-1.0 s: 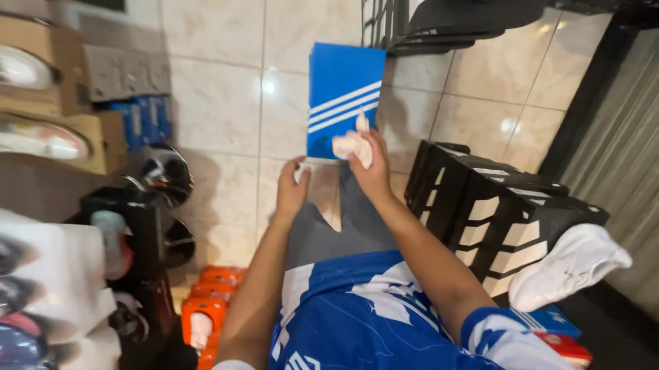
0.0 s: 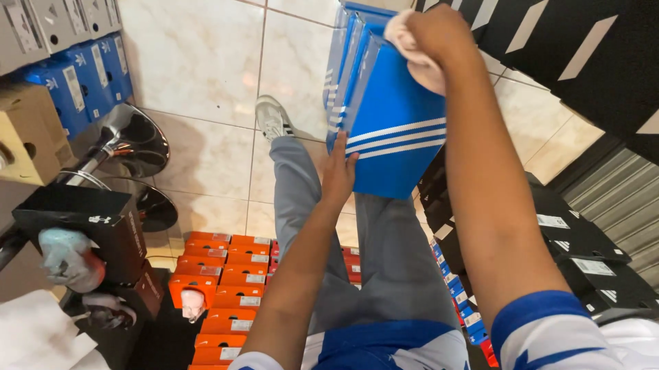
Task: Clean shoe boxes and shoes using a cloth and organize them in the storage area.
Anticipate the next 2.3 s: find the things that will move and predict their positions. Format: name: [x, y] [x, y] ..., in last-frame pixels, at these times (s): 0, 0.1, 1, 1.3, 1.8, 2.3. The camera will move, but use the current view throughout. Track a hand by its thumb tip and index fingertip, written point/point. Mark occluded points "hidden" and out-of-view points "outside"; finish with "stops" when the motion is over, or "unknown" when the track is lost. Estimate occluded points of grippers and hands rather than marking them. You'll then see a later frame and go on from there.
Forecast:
pale pink cloth: [414, 51] [385, 51] [448, 81] [385, 156] [393, 95] [452, 98]
right hand: [408, 25]/[417, 34] [378, 24]/[392, 31] [409, 106]/[427, 78] [364, 181]/[365, 157] [369, 121]/[378, 96] [469, 79]/[464, 65]

